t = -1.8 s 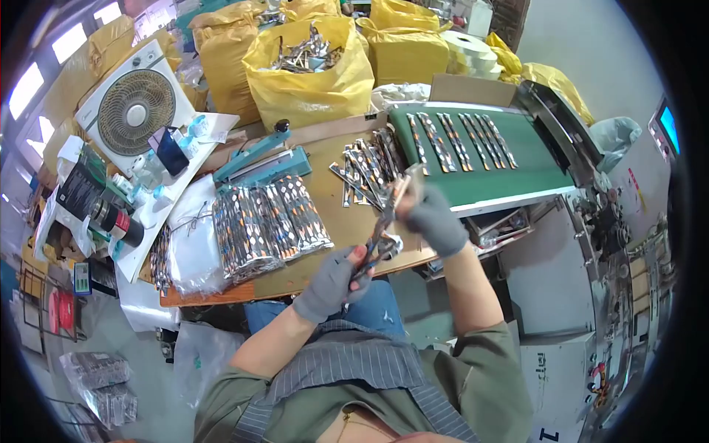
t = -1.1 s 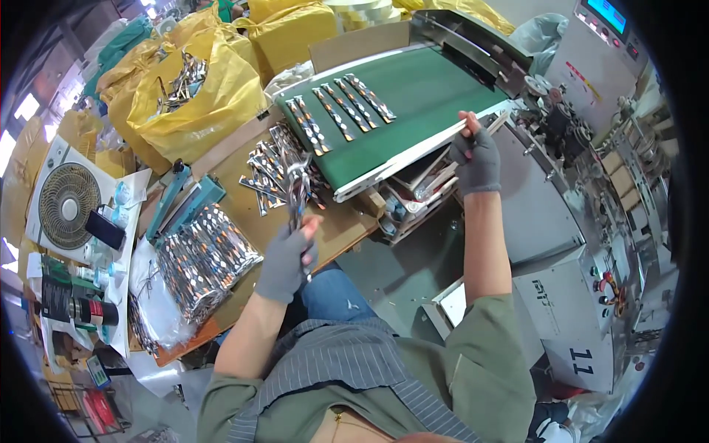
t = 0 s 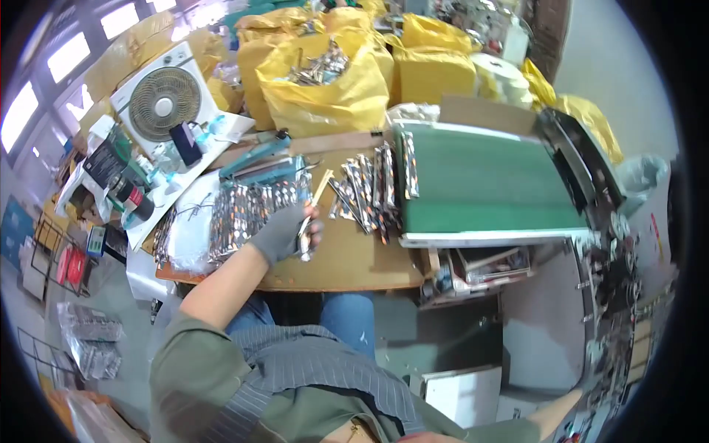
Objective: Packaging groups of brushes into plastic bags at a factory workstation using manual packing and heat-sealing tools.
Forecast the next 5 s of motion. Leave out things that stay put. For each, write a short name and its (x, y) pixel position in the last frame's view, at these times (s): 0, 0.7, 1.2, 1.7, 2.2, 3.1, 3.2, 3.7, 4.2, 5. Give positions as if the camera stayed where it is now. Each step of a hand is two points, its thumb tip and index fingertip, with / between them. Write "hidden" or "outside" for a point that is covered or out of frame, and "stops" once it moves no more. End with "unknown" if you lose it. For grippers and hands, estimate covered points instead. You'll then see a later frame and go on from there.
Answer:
bundle of patterned wrapped sticks: (368, 188) (365, 196) (373, 215) (354, 198) (312, 299) (284, 304) (286, 304) (284, 310) (297, 313) (294, 316)
small clear plastic bag: hidden hidden hidden hidden hidden hidden hidden hidden (195, 247) (280, 236)
left hand: (306, 203)/(309, 211) (333, 199)/(330, 211) (346, 183)/(349, 200) (327, 213)/(320, 162) (268, 266)/(285, 262) (167, 248)/(162, 251) (166, 255)/(164, 262) (227, 309)/(239, 332) (179, 230)/(180, 234) (267, 276)/(263, 280)
right hand: (589, 360)/(603, 357) (351, 177)/(375, 146) (353, 183)/(372, 195) (321, 205)/(342, 158) (263, 243)/(259, 244) (236, 243)/(240, 250) (234, 244)/(238, 248) (228, 254)/(230, 257) (254, 250)/(256, 242) (285, 253)/(278, 244)

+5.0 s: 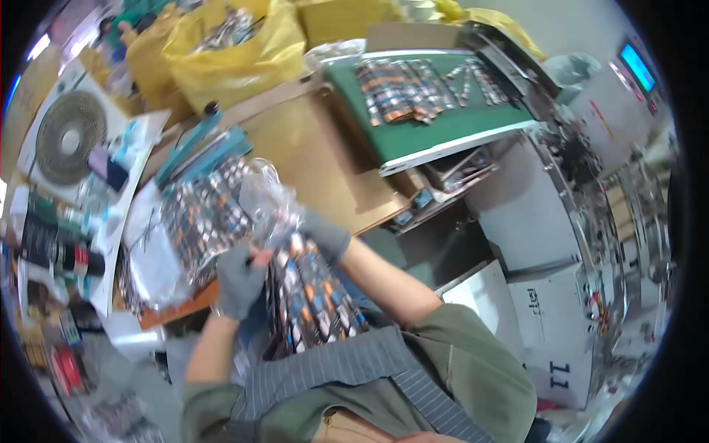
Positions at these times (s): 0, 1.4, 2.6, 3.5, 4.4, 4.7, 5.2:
bundle of patterned wrapped sticks: (305, 288) (275, 165) (242, 192) (180, 305) (192, 384) (192, 384) hidden
sealed pack of patterned sticks: (227, 199) (227, 199) (227, 199) hidden (198, 248) (214, 226) (144, 365)
small clear plastic bag: (269, 205) (269, 161) (241, 191) (180, 305) hidden hidden hidden
large translucent plastic sack: hidden hidden hidden (185, 396) (203, 372) (201, 380) (221, 381)
left hand: (277, 255)/(271, 262) (249, 145)/(257, 139) (227, 172)/(208, 185) (168, 366)/(169, 360) (214, 416)/(228, 420) (208, 386)/(198, 390) (199, 388)/(172, 399)
right hand: (281, 222)/(265, 216) (280, 142)/(291, 119) (238, 113)/(245, 111) (191, 298)/(185, 280) (158, 223)/(157, 194) (212, 198)/(220, 200) (126, 345)/(129, 342)

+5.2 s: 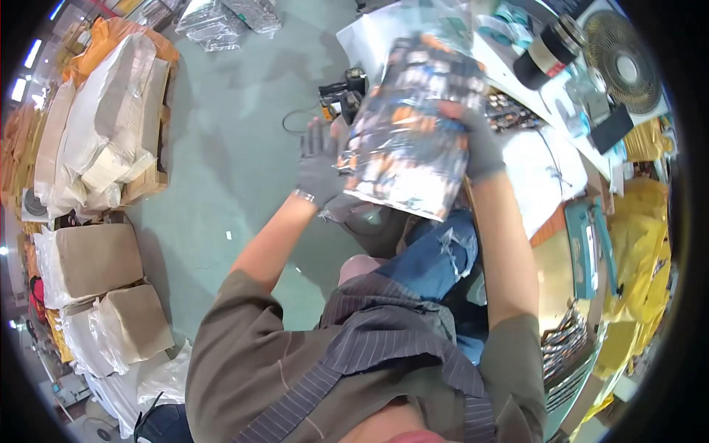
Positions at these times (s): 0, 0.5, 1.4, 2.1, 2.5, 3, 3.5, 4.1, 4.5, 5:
bundle of patterned wrapped sticks: (563, 343) (561, 341) (558, 337) (542, 319) (576, 323) (494, 336) (485, 336) (481, 355) (491, 330) (571, 337)
sealed pack of patterned sticks: (412, 127) (360, 161) hidden hidden hidden hidden hidden hidden hidden hidden
small clear plastic bag: hidden hidden hidden hidden hidden hidden (554, 211) (555, 327) (506, 341) (576, 343)
large translucent plastic sack: (360, 210) (381, 180) (394, 174) stops
left hand: (342, 169)/(323, 126) (318, 166)/(313, 178) (560, 287)/(563, 278) (563, 328)/(550, 318) (560, 344)/(591, 307) (524, 318)/(521, 314) (571, 217)/(559, 213) (532, 352)/(531, 342) (503, 338)/(501, 330) (606, 311)/(608, 301)
right hand: (452, 113)/(442, 105) (370, 187)/(357, 166) (573, 335)/(582, 351) (560, 329)/(556, 318) (570, 349)/(596, 326) (554, 319)/(552, 297) (545, 310)/(544, 284) (542, 344)/(547, 329) (503, 349)/(505, 346) (588, 365)/(589, 364)

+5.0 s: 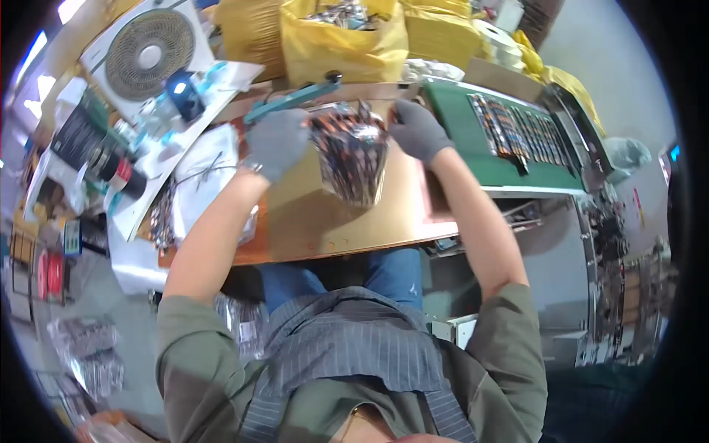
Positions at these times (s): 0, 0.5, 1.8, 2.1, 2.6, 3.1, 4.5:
bundle of patterned wrapped sticks: (352, 155) (329, 157) (306, 183) (302, 182) hidden hidden (268, 190)
small clear plastic bag: (350, 152) (328, 152) (306, 181) (302, 179) hidden hidden (268, 190)
teal heat sealer: (290, 107) (290, 107) (282, 131) (296, 123) stops
left hand: (303, 120)/(300, 115) (312, 120)/(316, 116) (291, 156)/(289, 160) (287, 151)/(281, 157) (338, 166)/(334, 172) (397, 191)/(378, 197) (371, 209)/(355, 218)
right hand: (392, 119)/(395, 115) (340, 134)/(354, 117) (320, 101)/(328, 103) (427, 168)/(430, 176) (644, 137)/(656, 142) unknown

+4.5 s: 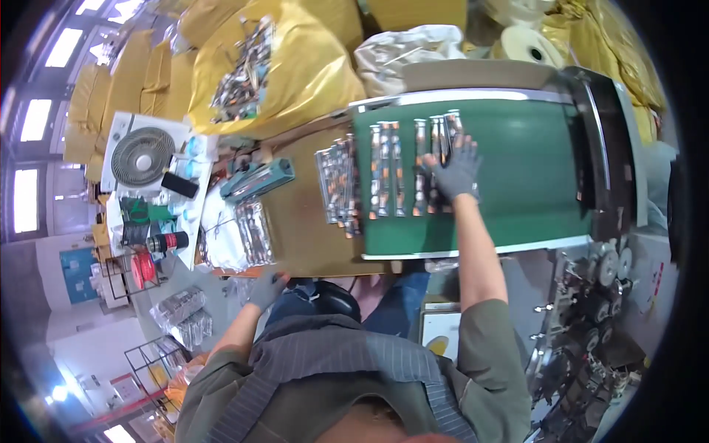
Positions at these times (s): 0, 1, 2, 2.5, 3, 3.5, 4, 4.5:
bundle of patterned wrapped sticks: (341, 186) (322, 206) (277, 303) (281, 302) (281, 298) (299, 297) (269, 257) (246, 276)
small clear plastic bag: hidden hidden hidden (217, 258) (239, 278) (278, 286) (262, 263) (242, 277)
left hand: (288, 275)/(284, 274) (300, 201)/(303, 197) (266, 299)/(275, 286) (213, 243)/(219, 242) (244, 266)/(244, 261) (286, 305)/(281, 303) (236, 244)/(242, 240) (231, 271)/(236, 262)
right hand: (430, 158)/(466, 136) (313, 195)/(330, 186) (249, 295)/(248, 284) (255, 278)/(254, 269) (246, 281)/(242, 265) (307, 283)/(314, 280) (281, 232)/(284, 229) (251, 265)/(254, 257)

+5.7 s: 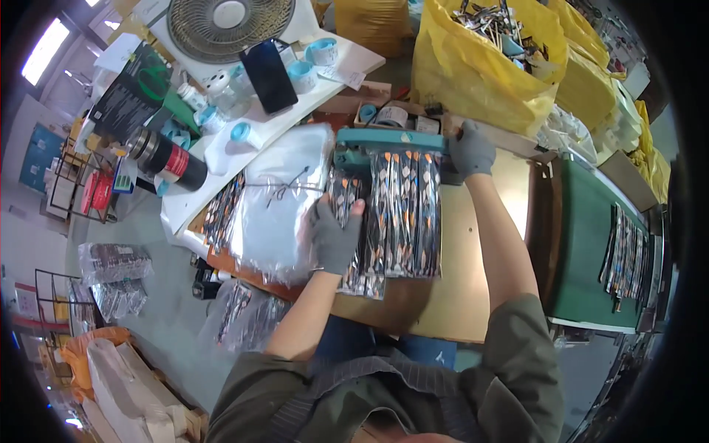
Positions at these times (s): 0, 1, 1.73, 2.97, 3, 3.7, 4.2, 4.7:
bundle of patterned wrapped sticks: (352, 235) (208, 317) (245, 334) hidden hidden hidden hidden hidden
bundle of patterned wrapped sticks: (405, 214) (202, 317) (238, 328) (179, 405) (185, 406) hidden hidden hidden
small clear plastic bag: (352, 235) (208, 317) (245, 334) hidden hidden hidden hidden hidden
small clear plastic bag: (405, 212) (202, 317) (238, 328) hidden hidden hidden hidden hidden
large translucent plastic sack: (246, 318) (243, 334) (241, 331) (190, 402) (195, 404) (240, 389) (241, 376) (236, 397)
black and orange bag stitcher: (206, 292) (206, 292) (206, 292) (206, 292) (206, 292) (206, 292) (216, 305) (168, 339)
left hand: (365, 205)/(337, 197) (233, 347)/(229, 341) (236, 370)/(234, 369) outside outside (242, 365)/(227, 368) (246, 347)/(245, 350) (235, 376)/(238, 379)
right hand: (452, 129)/(461, 133) (222, 307)/(204, 293) (252, 326)/(240, 326) (155, 349)/(160, 351) (163, 352)/(165, 354) (224, 349)/(225, 347) (226, 305)/(232, 300) (189, 335)/(186, 327)

